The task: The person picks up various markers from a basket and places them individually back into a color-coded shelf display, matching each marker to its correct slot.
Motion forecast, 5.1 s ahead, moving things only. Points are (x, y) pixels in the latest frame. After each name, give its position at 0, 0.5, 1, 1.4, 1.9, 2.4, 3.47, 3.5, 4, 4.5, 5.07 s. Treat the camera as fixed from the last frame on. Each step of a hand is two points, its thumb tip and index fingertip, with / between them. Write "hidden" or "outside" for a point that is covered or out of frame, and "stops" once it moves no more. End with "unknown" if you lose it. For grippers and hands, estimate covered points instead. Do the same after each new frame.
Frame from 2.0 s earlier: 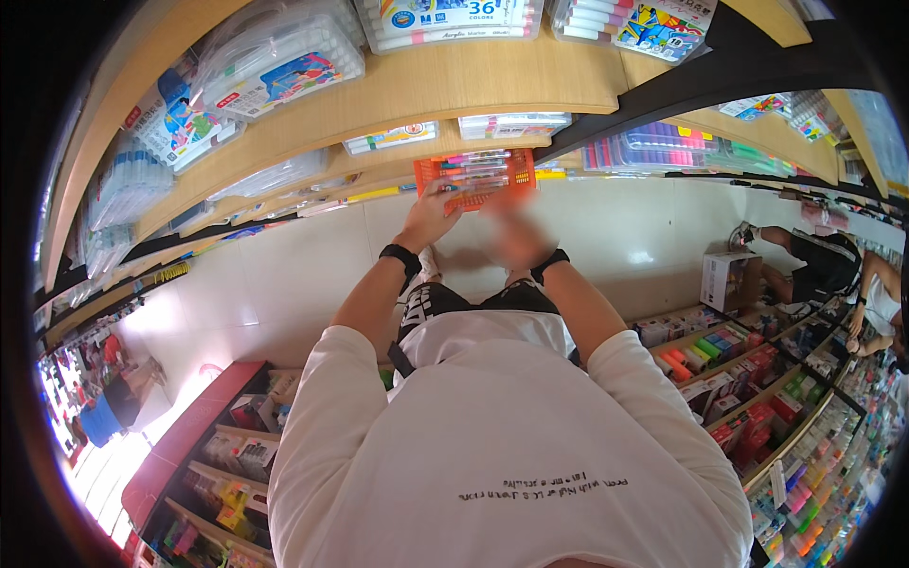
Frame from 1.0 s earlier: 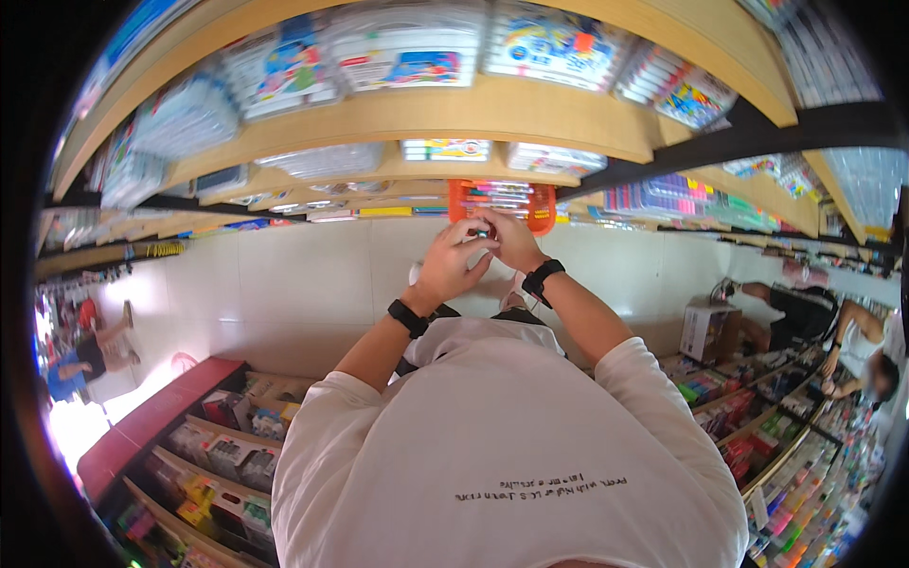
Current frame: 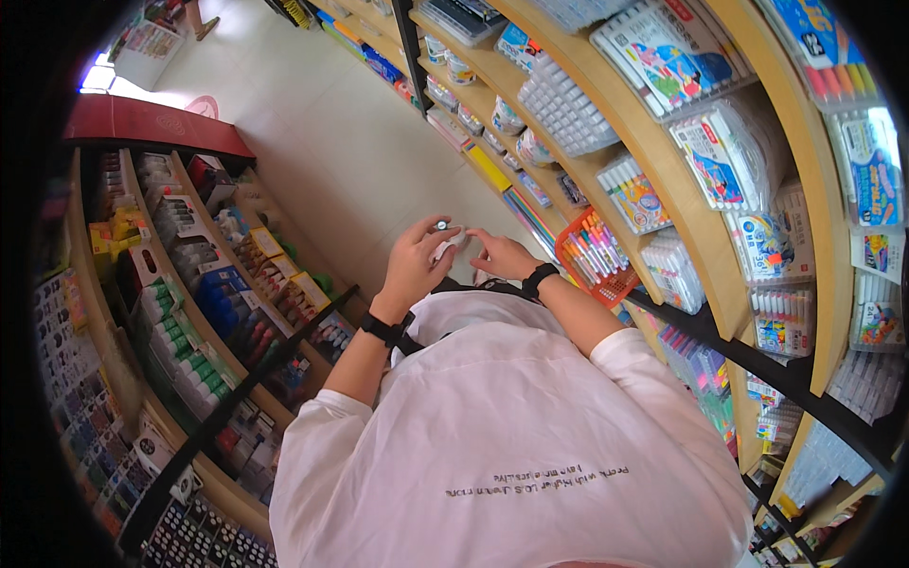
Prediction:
teal-capped marker: (440, 226) (455, 294) (414, 348) (351, 413) (333, 493) (305, 476) (265, 521) (265, 528) outside outside hidden
left hand: (453, 249)/(458, 232) (467, 314)/(468, 301) (416, 375)/(417, 366) (352, 445)/(356, 436) (349, 538)/(346, 499) (321, 523)/(302, 477) (276, 495)/(273, 517) (276, 501)/(275, 522) outside outside outside
right hand: (473, 262)/(469, 233) (448, 304)/(439, 293) (429, 354)/(417, 345) (376, 406)/(368, 403) (333, 473)/(326, 466) (304, 456)/(297, 453) (272, 505)/(273, 516) (271, 513)/(273, 522) outside outside outside

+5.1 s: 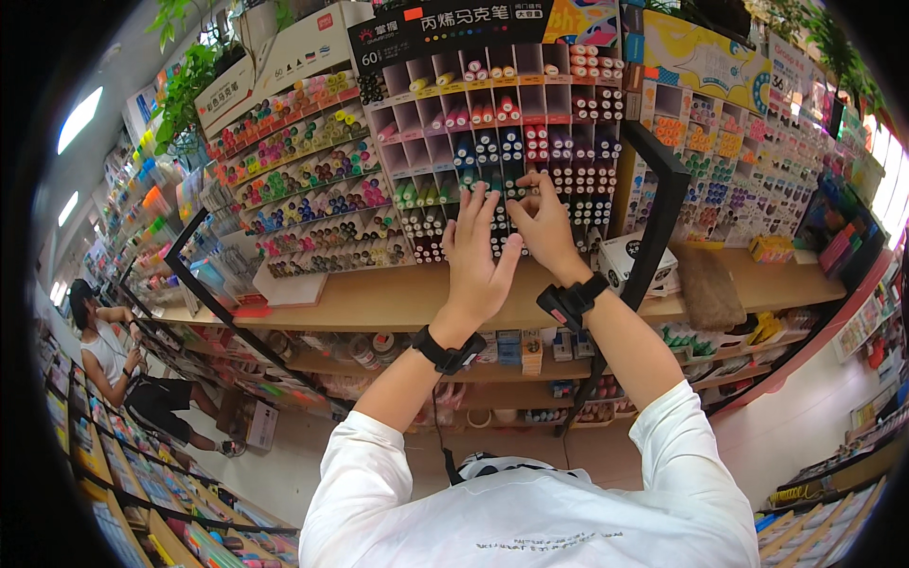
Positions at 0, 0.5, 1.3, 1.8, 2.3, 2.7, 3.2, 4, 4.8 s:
left hand: (513, 238)/(488, 192) (548, 245)/(507, 185) (535, 391)/(545, 334) (485, 420)/(507, 397) (468, 456)/(498, 451) (449, 505)/(485, 507) (384, 554)/outside outside outside
right hand: (506, 205)/(519, 185) (558, 222)/(560, 209) (561, 191)/(615, 151) (560, 238)/(614, 194) (571, 456)/(601, 436) (498, 519)/(523, 507) outside outside outside

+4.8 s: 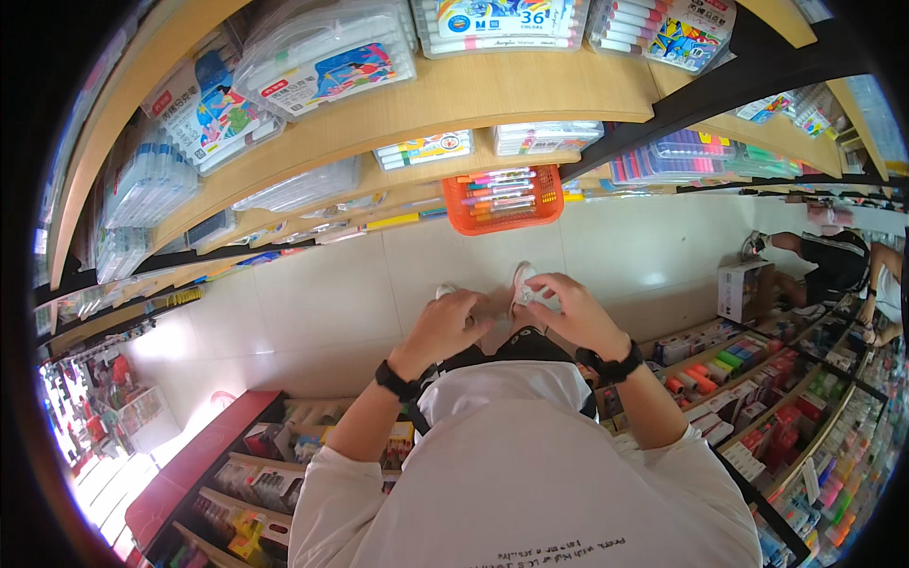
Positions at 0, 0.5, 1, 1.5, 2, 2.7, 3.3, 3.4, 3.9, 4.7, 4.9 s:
teal-capped marker: hidden hidden hidden hidden hidden hidden hidden hidden (522, 178) (495, 296) (481, 294)
left hand: (487, 326)/(484, 302) (486, 232)/(473, 211) (494, 193)/(483, 166) (482, 215)/(486, 193) (499, 218)/(489, 190) (508, 198)/(497, 179) (510, 207)/(504, 182) (513, 204)/(505, 181) (539, 199)/(532, 193) (473, 317)/(468, 295) (448, 322)/(440, 302)
right hand: (533, 308)/(532, 284) (532, 223)/(536, 209) (513, 231)/(517, 200) (528, 235)/(522, 210) (514, 244)/(510, 219) (525, 241)/(518, 214) (528, 252)/(520, 217) (528, 252)/(520, 217) (535, 250)/(528, 222) (537, 285)/(530, 278) (528, 285)/(519, 272)

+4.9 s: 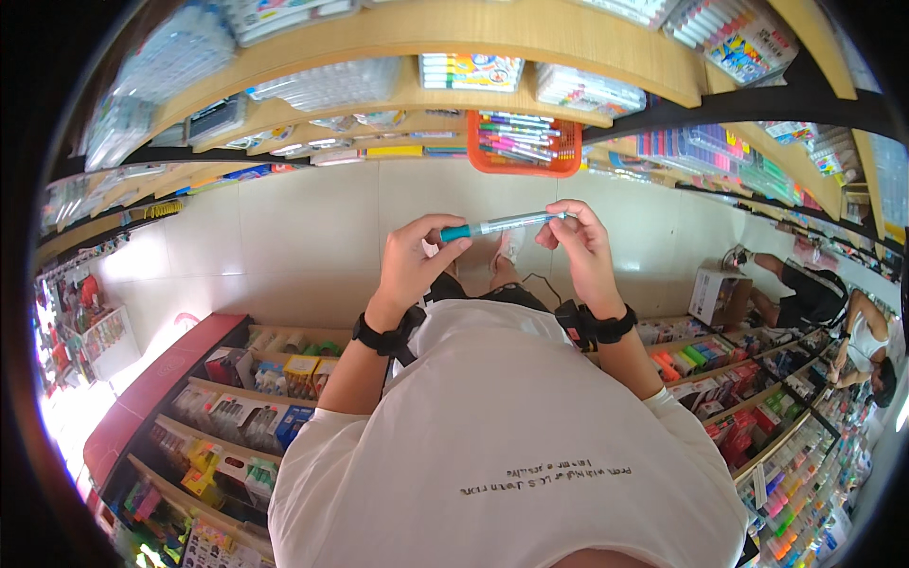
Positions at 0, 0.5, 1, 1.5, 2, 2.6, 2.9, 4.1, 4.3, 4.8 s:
teal-capped marker: (503, 223) (396, 248) (410, 287) (446, 383) (418, 418) (393, 513) (416, 564) outside stops
left hand: (462, 246)/(457, 224) (391, 281)/(365, 260) (418, 293)/(375, 320) (448, 352)/(441, 394) (422, 420)/(422, 433) (425, 498)/(411, 504) (432, 527)/(421, 542) outside stops
right hand: (553, 223)/(545, 209) (421, 252)/(415, 202) (417, 284)/(403, 278) (454, 328)/(418, 312) (429, 424)/(409, 410) (406, 519)/(391, 500) (437, 556)/(420, 558) outside outside outside

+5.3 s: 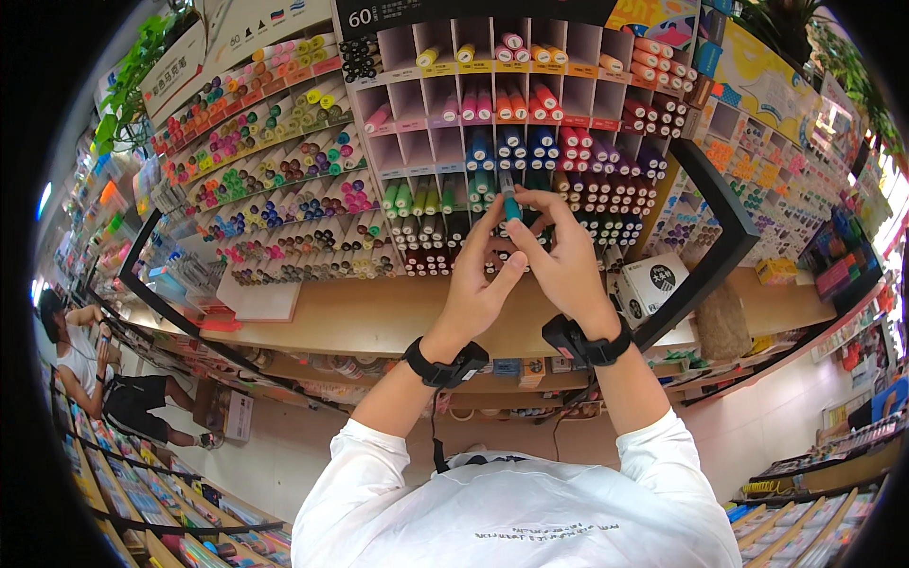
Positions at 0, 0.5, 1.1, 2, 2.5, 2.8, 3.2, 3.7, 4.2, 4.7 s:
left hand: (524, 258)/(497, 198) (526, 255)/(495, 196) (527, 266)/(497, 203) (514, 320)/(519, 267) (513, 339)/(520, 311) (511, 352)/(518, 326) (544, 453)/(559, 437) (463, 547)/(488, 555) outside outside
right hand: (513, 227)/(522, 200) (509, 197)/(521, 185) (515, 207)/(520, 184) (512, 184)/(531, 177) (500, 200)/(525, 187) (541, 241)/(562, 223) (596, 472)/(600, 472) outside outside outside

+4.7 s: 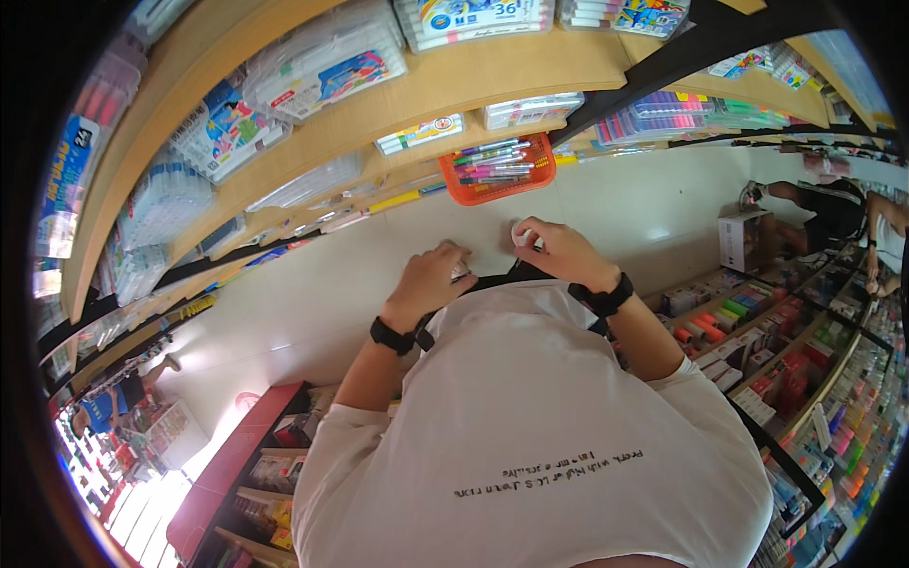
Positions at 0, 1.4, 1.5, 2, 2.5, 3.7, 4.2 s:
dark green-capped marker: hidden hidden hidden hidden (443, 174) (324, 332) (380, 358)
left hand: (474, 280)/(468, 255) (456, 161)/(465, 168) (456, 161)/(468, 168) (451, 160)/(467, 164) (460, 179)/(454, 169) (323, 354)/(304, 354) (387, 366)/(363, 365)
right hand: (522, 253)/(525, 237) (513, 173)/(506, 175) (509, 174)/(502, 177) (506, 171)/(500, 173) (500, 209)/(493, 178) (344, 328)/(323, 321) (387, 360)/(373, 356)

